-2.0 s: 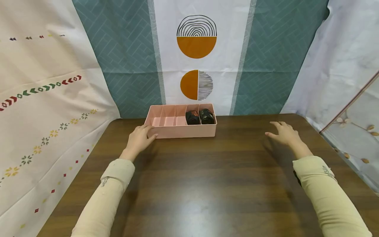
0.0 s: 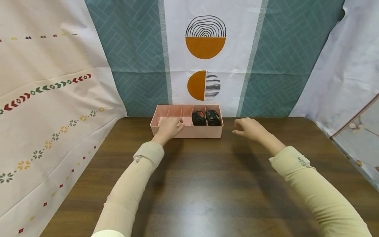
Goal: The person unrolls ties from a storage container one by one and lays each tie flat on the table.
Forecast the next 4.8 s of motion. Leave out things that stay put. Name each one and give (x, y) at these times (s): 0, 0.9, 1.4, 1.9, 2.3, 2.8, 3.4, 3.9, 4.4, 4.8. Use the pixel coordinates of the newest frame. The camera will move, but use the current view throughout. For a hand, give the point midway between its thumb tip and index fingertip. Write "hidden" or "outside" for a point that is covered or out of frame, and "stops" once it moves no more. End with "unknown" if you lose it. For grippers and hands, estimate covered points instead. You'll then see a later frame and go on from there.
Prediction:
left hand: (181, 123) (190, 124) (191, 127) stops
right hand: (233, 131) (218, 133) (209, 132) (202, 123) (197, 118) stops

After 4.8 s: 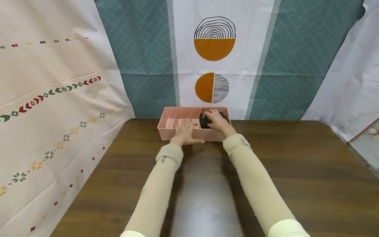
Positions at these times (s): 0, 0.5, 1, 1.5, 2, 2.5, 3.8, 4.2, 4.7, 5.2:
dark tie with orange flowers: (205, 121) (206, 121) (206, 120) (208, 118) (211, 119) (215, 125) (218, 153) stops
right hand: (204, 121) (204, 121) (204, 119) (207, 117) (210, 118) (213, 125) (217, 151) stops

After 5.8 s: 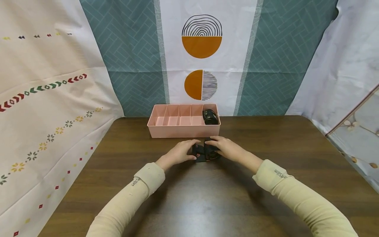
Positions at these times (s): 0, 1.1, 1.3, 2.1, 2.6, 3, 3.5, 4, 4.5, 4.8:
left hand: (197, 151) (200, 157) (201, 157) (200, 158) (197, 159) (196, 159) (195, 160) (192, 160) (188, 160) (185, 160)
right hand: (210, 148) (212, 149) (214, 149) (216, 150) (216, 151) (215, 151) (216, 152) stops

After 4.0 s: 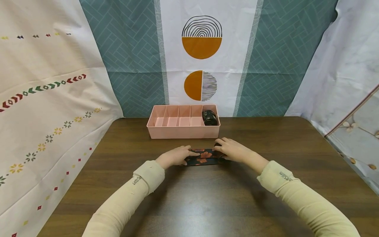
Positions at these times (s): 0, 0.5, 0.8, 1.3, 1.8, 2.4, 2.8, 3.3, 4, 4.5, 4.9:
left hand: (191, 161) (188, 161) (185, 161) (185, 161) (184, 161) (189, 160) (188, 161) (186, 161) stops
right hand: (216, 154) (216, 154) (214, 156) (217, 157) (220, 157) (222, 155) (223, 155) (222, 155) (226, 155) (228, 154) (230, 154)

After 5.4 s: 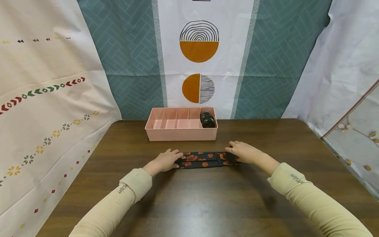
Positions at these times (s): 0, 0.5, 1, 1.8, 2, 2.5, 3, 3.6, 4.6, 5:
left hand: (180, 163) (178, 163) (176, 164) (175, 163) (175, 163) (173, 163) (171, 163) (170, 163) (169, 164) (167, 164)
right hand: (229, 156) (230, 156) (230, 155) (232, 157) (234, 157) (235, 156) (237, 155) (241, 157) stops

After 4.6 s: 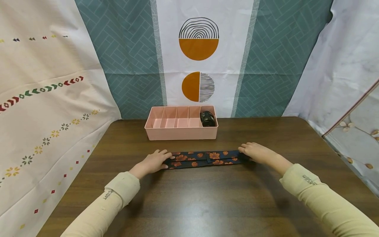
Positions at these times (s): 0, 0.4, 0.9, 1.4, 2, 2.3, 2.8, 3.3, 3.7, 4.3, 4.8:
left hand: (169, 164) (167, 163) (166, 163) (164, 164) (162, 163) stops
right hand: (244, 157) (244, 157) (245, 157) (245, 156) (246, 155) (247, 157) (248, 157) (251, 157) (252, 158) (255, 157) (259, 157)

